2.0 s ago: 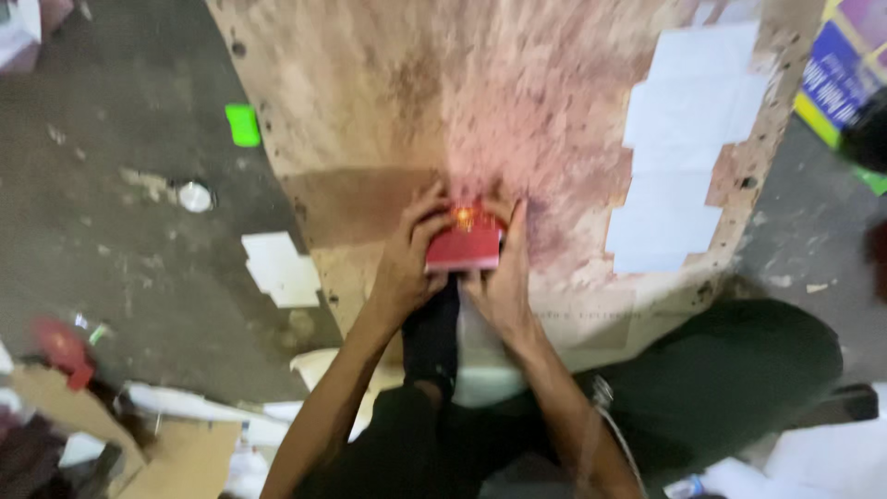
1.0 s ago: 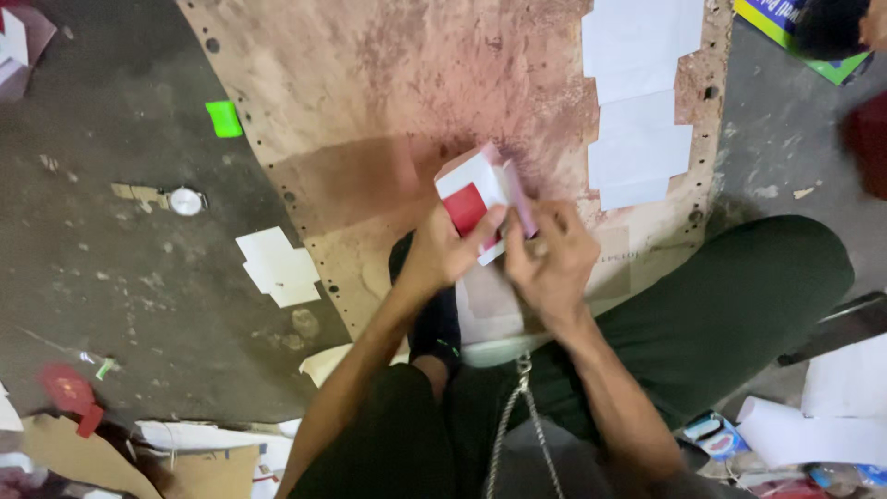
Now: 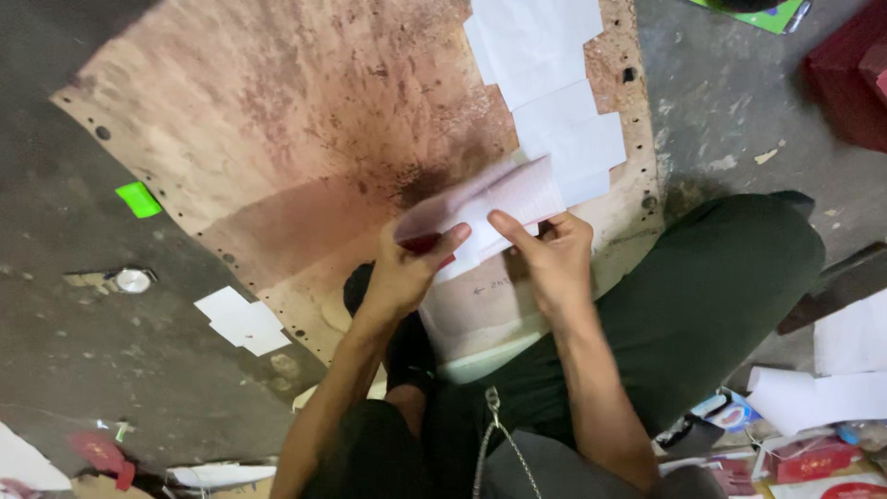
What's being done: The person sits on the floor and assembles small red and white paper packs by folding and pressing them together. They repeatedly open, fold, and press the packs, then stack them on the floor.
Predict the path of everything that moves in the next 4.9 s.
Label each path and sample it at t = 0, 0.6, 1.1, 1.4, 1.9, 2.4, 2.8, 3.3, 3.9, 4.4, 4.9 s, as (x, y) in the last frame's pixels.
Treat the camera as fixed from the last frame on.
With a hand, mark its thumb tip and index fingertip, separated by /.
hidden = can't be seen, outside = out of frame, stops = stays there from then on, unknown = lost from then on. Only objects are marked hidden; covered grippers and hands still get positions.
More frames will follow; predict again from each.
stack of red and white paper blanks: (478, 215) (509, 172) (518, 142) (510, 142) (512, 154) (503, 182) (505, 179) (521, 173) (504, 159) (516, 164) (523, 160)
round black and brown pressing stone: (741, 4) (741, 4) (741, 4) (741, 4) (741, 4) (741, 4) outside outside (523, 184) (598, 132) (606, 203)
left hand: (470, 223)/(461, 211) (493, 199)/(485, 168) (495, 203)/(477, 151) (488, 225)/(508, 185) (480, 231)/(501, 198) (479, 240)/(501, 199) (483, 245)/(485, 229) (503, 225)/(500, 212) (502, 221)/(472, 138) (514, 230)/(477, 151) (495, 224)/(465, 143)
right hand: (494, 217)/(504, 205) (512, 191)/(579, 158) (513, 175)/(548, 144) (513, 173)/(579, 126) (529, 169)/(572, 111) (581, 113)/(678, 52) outside outside (517, 199)/(549, 144) (575, 171)/(605, 128) (572, 204)/(618, 167)

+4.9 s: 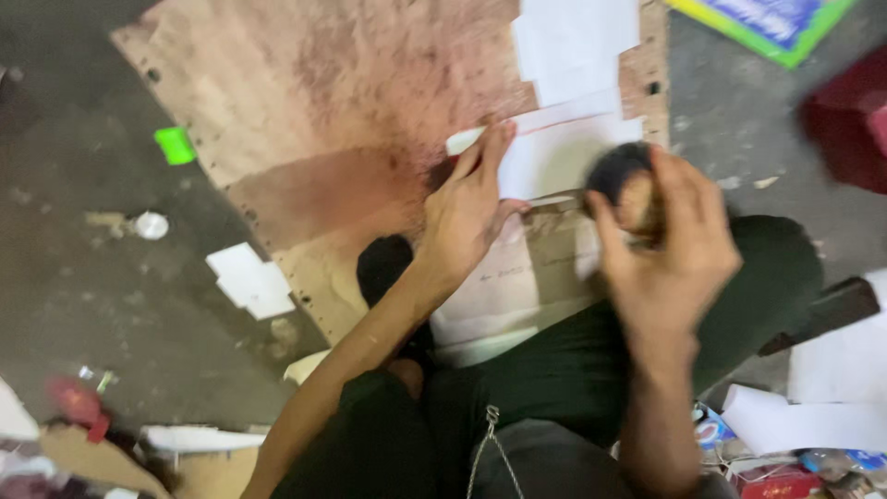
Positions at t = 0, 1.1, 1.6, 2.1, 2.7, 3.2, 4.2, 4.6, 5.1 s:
stack of red and white paper blanks: (543, 150) (530, 160) (541, 170) (503, 172) (514, 142) (522, 143) (543, 133) (550, 164) (572, 175)
round black and brown pressing stone: (628, 191) (616, 167) (644, 209) (532, 134) (609, 131) (616, 147) (579, 175) (762, 61) (762, 61)
left hand: (510, 212)/(489, 129) (510, 197)/(534, 142) (523, 208)/(531, 140) (501, 214)/(481, 130) (481, 213)/(533, 178) (482, 201)/(532, 165) (519, 205)/(503, 140) (514, 190)/(511, 162) (525, 180)/(549, 121)
right hand: (594, 192)/(643, 156) (595, 157)/(631, 116) (626, 204)/(648, 157) (518, 164)/(553, 125) (587, 166)/(613, 131) (576, 153)/(624, 124) (561, 186)/(613, 154) (616, 151)/(611, 116) (551, 254)/(577, 193)

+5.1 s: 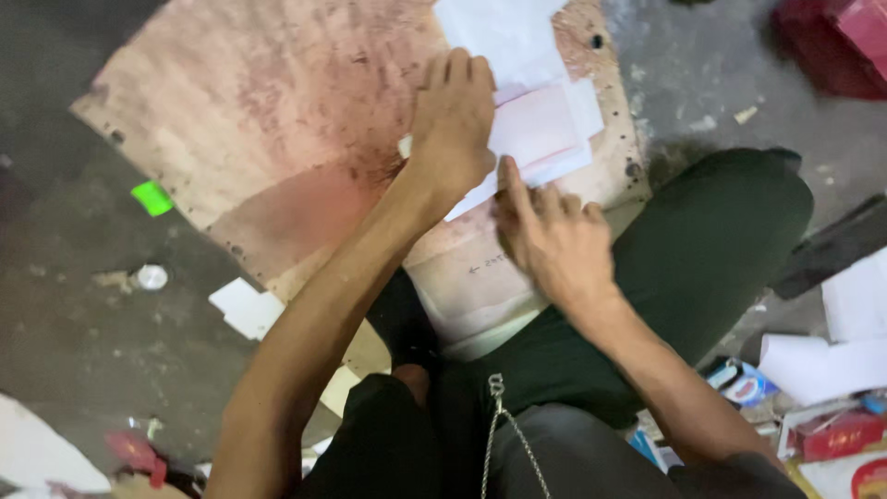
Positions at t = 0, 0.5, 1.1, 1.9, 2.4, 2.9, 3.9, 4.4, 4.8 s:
stack of red and white paper blanks: (520, 139) (517, 143) (516, 145) (400, 267) (382, 249) (342, 251) (310, 229) (324, 243) (377, 253)
single red and white paper pack: hidden hidden hidden (543, 133) (543, 133) (543, 133) (404, 252) (395, 235) (358, 215)
left hand: (477, 152)/(485, 89) (473, 159)/(490, 96) (466, 164)/(481, 114) (308, 308)/(361, 249) (366, 305)/(352, 260) (338, 284)/(309, 250) (318, 281)/(314, 252) (314, 283)/(296, 247) (348, 283)/(334, 255)
right hand: (510, 220)/(519, 153) (497, 242)/(537, 210) (499, 234)/(510, 205) (440, 263)/(438, 240) (399, 263)/(409, 243) (417, 230)/(452, 171) (406, 271)/(409, 244) (391, 264)/(412, 216) (427, 236)/(427, 245)

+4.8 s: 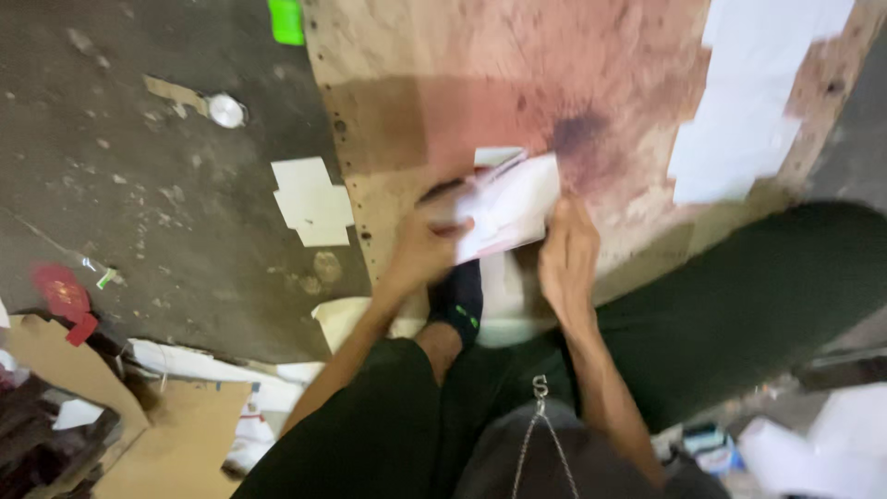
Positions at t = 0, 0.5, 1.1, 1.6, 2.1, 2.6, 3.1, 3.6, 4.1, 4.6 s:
stack of red and white paper blanks: (496, 205) (483, 201) (479, 180) (499, 209) (494, 226) (491, 219) (472, 181) (481, 174) (501, 172) (487, 191)
left hand: (449, 222)/(448, 185) (475, 206)/(469, 166) (462, 222)/(452, 221) (468, 229)/(464, 201) (463, 222)/(461, 199) (468, 219)/(463, 194) (471, 206)/(474, 181) (468, 218)/(458, 219) (465, 218)/(447, 191) (469, 213)/(455, 179)
right hand: (555, 212)/(540, 219) (559, 204)/(551, 184) (528, 234)/(532, 237) (551, 231)/(546, 222) (560, 233)/(559, 209) (551, 225)/(545, 216) (536, 229)/(536, 218) (542, 236)/(547, 221) (551, 221)/(543, 200) (539, 223)/(532, 203)

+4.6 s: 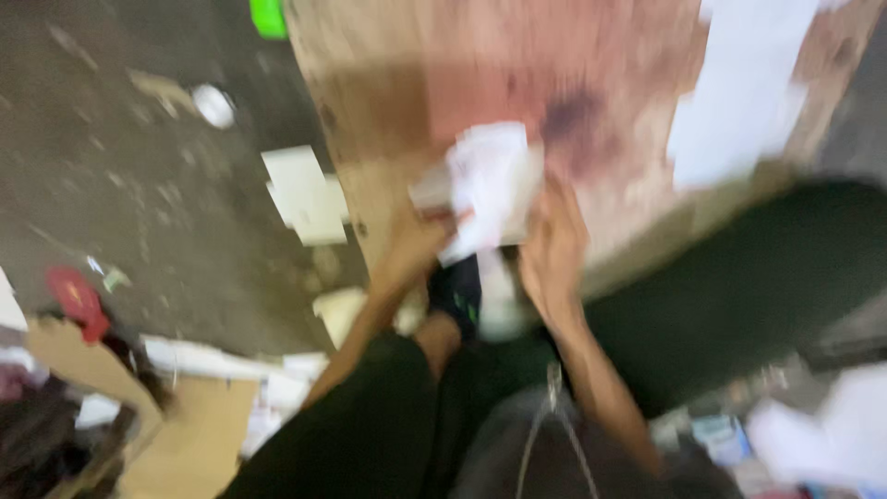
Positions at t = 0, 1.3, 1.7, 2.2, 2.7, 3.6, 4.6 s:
stack of red and white paper blanks: (478, 191) (459, 179) (481, 203) (480, 193) (468, 183) (478, 209) (460, 213)
left hand: (461, 213)/(447, 180) (449, 205)/(447, 180) (447, 204)/(444, 185) (455, 195)/(445, 173) (448, 196)/(442, 177) (463, 211)/(457, 183) (433, 213)/(430, 181)
right hand: (531, 221)/(523, 201) (517, 226)/(521, 206) (540, 202)/(542, 178) (533, 197)/(532, 171) (521, 213)/(527, 192) (531, 206)/(538, 176) (524, 279)/(524, 253)

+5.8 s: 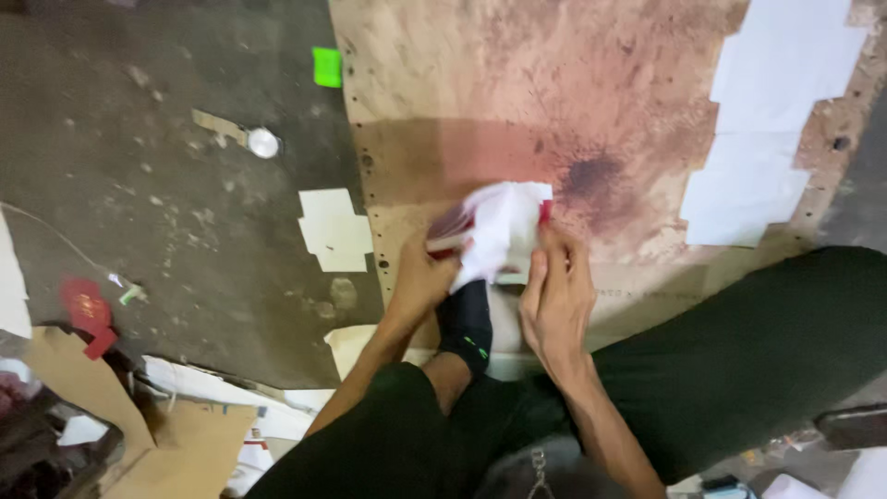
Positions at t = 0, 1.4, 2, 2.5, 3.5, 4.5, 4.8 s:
stack of red and white paper blanks: (482, 231) (475, 220) (457, 191) (451, 177) (445, 169) (442, 178) (456, 189)
left hand: (461, 230)/(444, 203) (468, 225)/(457, 202) (454, 231)/(449, 200) (453, 220)/(449, 203) (439, 222)/(434, 197) (423, 211)/(417, 185) (424, 209)/(410, 173)
right hand: (527, 233)/(523, 213) (526, 234)/(531, 204) (521, 250)/(526, 229) (520, 246)/(521, 226) (512, 246)/(550, 210) (499, 266)/(531, 234) (525, 255)/(520, 228)

